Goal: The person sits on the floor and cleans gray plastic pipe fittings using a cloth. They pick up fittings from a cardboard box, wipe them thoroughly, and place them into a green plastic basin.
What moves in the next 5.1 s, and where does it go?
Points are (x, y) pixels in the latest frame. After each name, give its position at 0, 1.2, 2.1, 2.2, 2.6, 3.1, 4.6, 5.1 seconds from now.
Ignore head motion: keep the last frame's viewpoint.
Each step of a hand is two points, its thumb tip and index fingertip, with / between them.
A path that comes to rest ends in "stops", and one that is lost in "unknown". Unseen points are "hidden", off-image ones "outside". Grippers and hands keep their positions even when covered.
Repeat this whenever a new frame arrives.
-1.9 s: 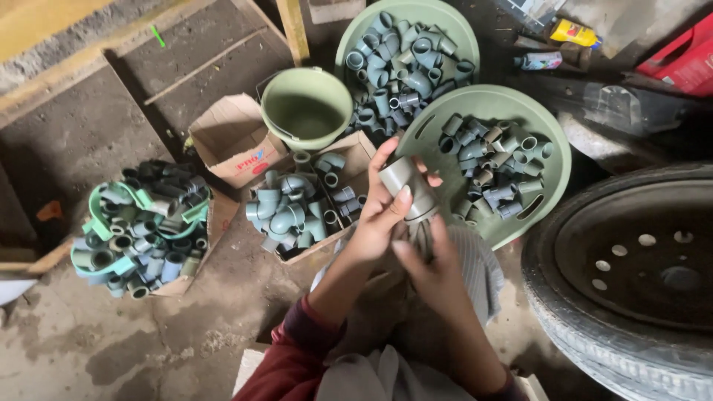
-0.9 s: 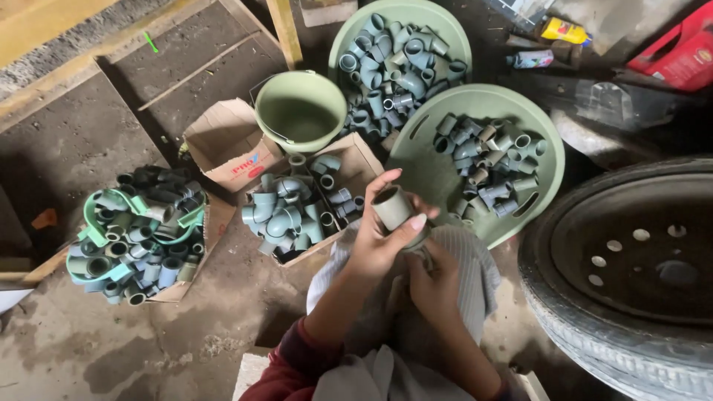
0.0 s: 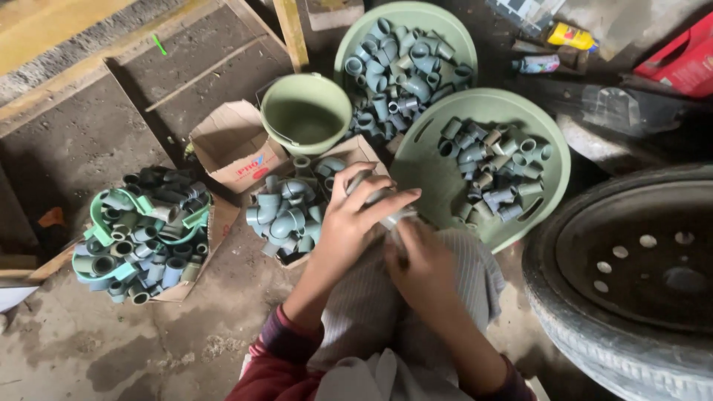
gray pipe fitting: (381, 200) (376, 217) (365, 227) (364, 232) (410, 233) (391, 237) (383, 334) outside
gray-beige cloth: (399, 236) (377, 269) (375, 281) (377, 289) (419, 289) (411, 297) (373, 395) outside
left hand: (398, 202)/(411, 193) (373, 201)/(366, 181) (369, 214)/(358, 191) (372, 226)/(359, 196) (427, 211)/(415, 185) (393, 210)/(375, 195) (375, 320)/(387, 303) outside/(365, 369)
right hand: (390, 242)/(397, 220) (390, 254)/(379, 251) (381, 269)/(378, 277) (384, 283)/(380, 294) (415, 279)/(421, 290) (408, 268)/(415, 288) (381, 370)/(379, 345) outside

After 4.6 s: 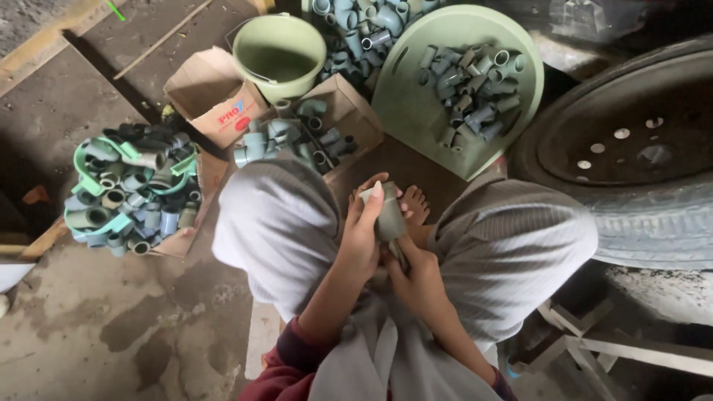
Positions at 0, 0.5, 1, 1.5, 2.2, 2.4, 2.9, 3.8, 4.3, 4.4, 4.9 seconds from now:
gray pipe fitting: (387, 212) (376, 273) (368, 274) (395, 225) (391, 201) (379, 198) (384, 184) (400, 180) (340, 165) (341, 166) (333, 132)
gray-beige cloth: (384, 273) (387, 349) (378, 354) (390, 296) (388, 249) (380, 248) (385, 235) (396, 250) (425, 183) (465, 161) (375, 196)
left hand: (377, 189)/(387, 177) (341, 259)/(373, 218) (328, 257)/(368, 231) (375, 217)/(381, 190) (375, 194)/(390, 168) (360, 194)/(374, 167) (367, 174)/(380, 155) (379, 175)/(392, 147) (313, 154)/(322, 123) (313, 151)/(323, 119) (306, 119)/(316, 102)
right hand: (389, 251)/(384, 229) (395, 310)/(370, 317) (389, 309)/(356, 301) (414, 257)/(401, 226) (403, 237)/(395, 221) (393, 235)/(386, 211) (397, 222)/(398, 220) (424, 205)/(409, 225) (430, 202)/(414, 183) (441, 185)/(433, 155) (379, 202)/(361, 177)

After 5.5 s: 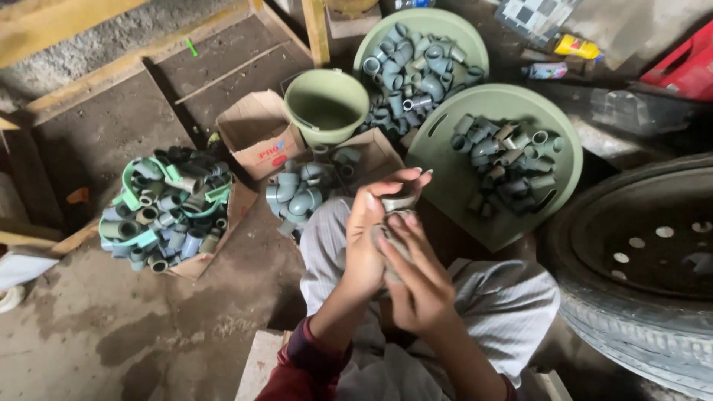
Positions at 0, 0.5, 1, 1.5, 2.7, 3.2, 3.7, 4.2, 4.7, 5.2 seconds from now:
gray pipe fitting: (398, 209) (389, 285) outside (422, 367) (421, 230) (432, 208) (452, 213) (432, 197) (441, 205) (445, 244)
gray-beige cloth: (390, 247) (428, 245) (459, 267) (473, 271) (463, 199) (471, 197) (493, 222) (476, 241) (467, 247) (487, 252)
left hand: (366, 196)/(397, 191) (362, 230)/(403, 190) (436, 279)/(437, 250) (436, 288)/(429, 224) (437, 243)/(412, 185) (446, 229)/(426, 177) (466, 235)/(455, 192) (439, 208)/(433, 177) (461, 221)/(429, 175) (465, 260)/(438, 214)
right hand: (388, 266)/(378, 239) (421, 256)/(408, 240) (443, 265)/(485, 271) (462, 279)/(508, 238) (448, 188)/(476, 162) (458, 201)/(476, 162) (480, 227)/(495, 200) (464, 234)/(465, 234) (460, 230)/(473, 230) (462, 235)/(475, 230)

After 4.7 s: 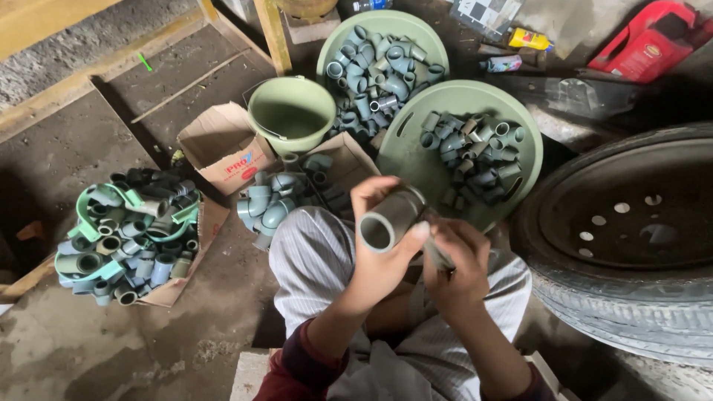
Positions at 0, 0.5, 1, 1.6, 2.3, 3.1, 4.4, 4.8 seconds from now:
gray pipe fitting: (391, 218) (405, 257) (358, 228) (308, 211) (364, 170) stops
gray-beige cloth: (438, 247) (456, 251) (430, 252) (353, 292) (355, 284) (355, 284) (353, 239) (365, 244)
blue-gray reducer pipe fitting: (492, 195) (492, 195) (492, 195) (492, 195) (492, 195) (492, 195) (339, 273) (350, 237)
left hand: (425, 225)/(390, 182) (434, 262)/(403, 219) (400, 264)/(396, 210) (323, 224)/(302, 228) (360, 201)/(359, 181) (406, 193)/(411, 185) (362, 253)/(341, 252) (358, 230)/(353, 219)
right hand: (427, 233)/(438, 231) (428, 238)/(439, 232) (404, 251)/(439, 249) (303, 272)/(295, 278) (371, 183)/(374, 173) (478, 179)/(486, 166) (361, 278)/(371, 257) (365, 266)/(371, 263)

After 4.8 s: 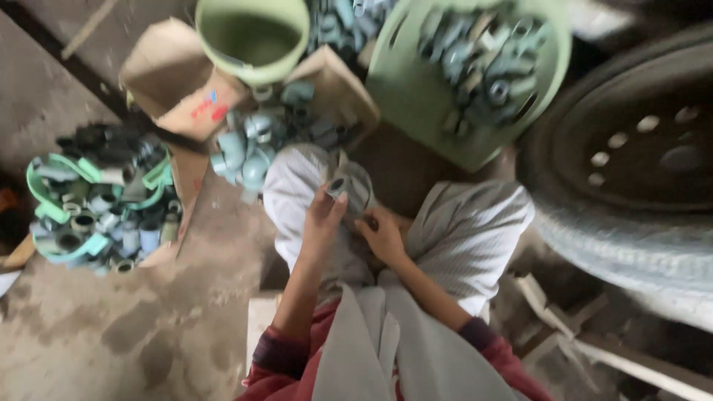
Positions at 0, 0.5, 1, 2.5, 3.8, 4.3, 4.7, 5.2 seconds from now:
gray-beige cloth: (354, 195) (499, 204) (415, 223) (470, 163) (417, 179) (405, 171) (416, 192) (403, 215)
blue-gray reducer pipe fitting: (338, 189) (423, 148) (397, 164) (401, 182) (395, 173) (389, 170) (387, 147) (384, 154)
left hand: (342, 194)/(337, 179) (406, 157)/(438, 111) (365, 185)/(404, 160) (354, 191)/(403, 136) (346, 168)/(393, 133) (320, 131)/(399, 122) (316, 122)/(386, 116) (315, 124)/(389, 121)
right hand: (356, 221)/(362, 215) (530, 213)/(536, 179) (431, 235)/(431, 229) (470, 161)/(477, 160) (418, 205)/(415, 195) (418, 195)/(418, 159) (430, 217)/(419, 207) (412, 234)/(414, 221)

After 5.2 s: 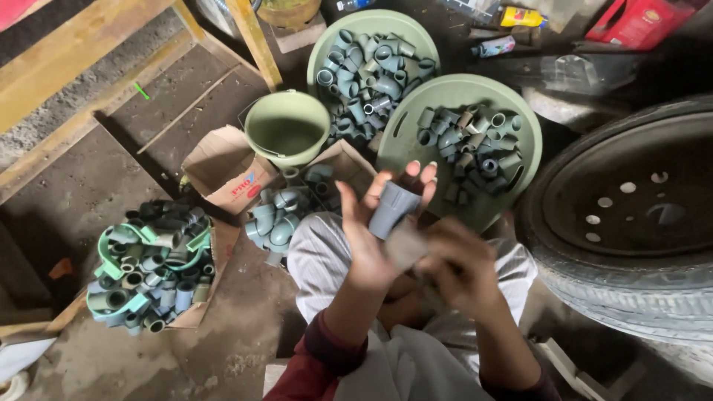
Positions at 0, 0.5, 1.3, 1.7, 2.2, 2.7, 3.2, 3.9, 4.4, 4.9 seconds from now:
gray-beige cloth: (408, 247) (434, 217) (426, 221) (432, 229) (454, 217) (435, 223) (420, 242) (429, 210) (415, 218) (426, 198)
blue-gray reducer pipe fitting: (392, 211) (394, 221) (394, 225) (390, 220) (393, 224) (366, 213) (372, 219) (368, 218) (367, 219) (395, 214)
left hand: (338, 182)/(392, 177) (345, 252)/(387, 173) (330, 238)/(377, 189) (319, 218)/(366, 177) (323, 243)/(366, 187) (298, 239)/(310, 183) (322, 259)/(319, 201) (314, 255)/(309, 201) (315, 255)/(308, 203) (317, 227)/(359, 179)
right hand: (415, 259)/(416, 250) (428, 215)/(441, 208) (423, 216)/(433, 213) (446, 224)/(444, 232) (450, 209)/(458, 201) (442, 219)/(442, 213) (418, 217)/(426, 218) (425, 208)/(450, 209) (413, 212)/(424, 196) (424, 201)/(438, 193)

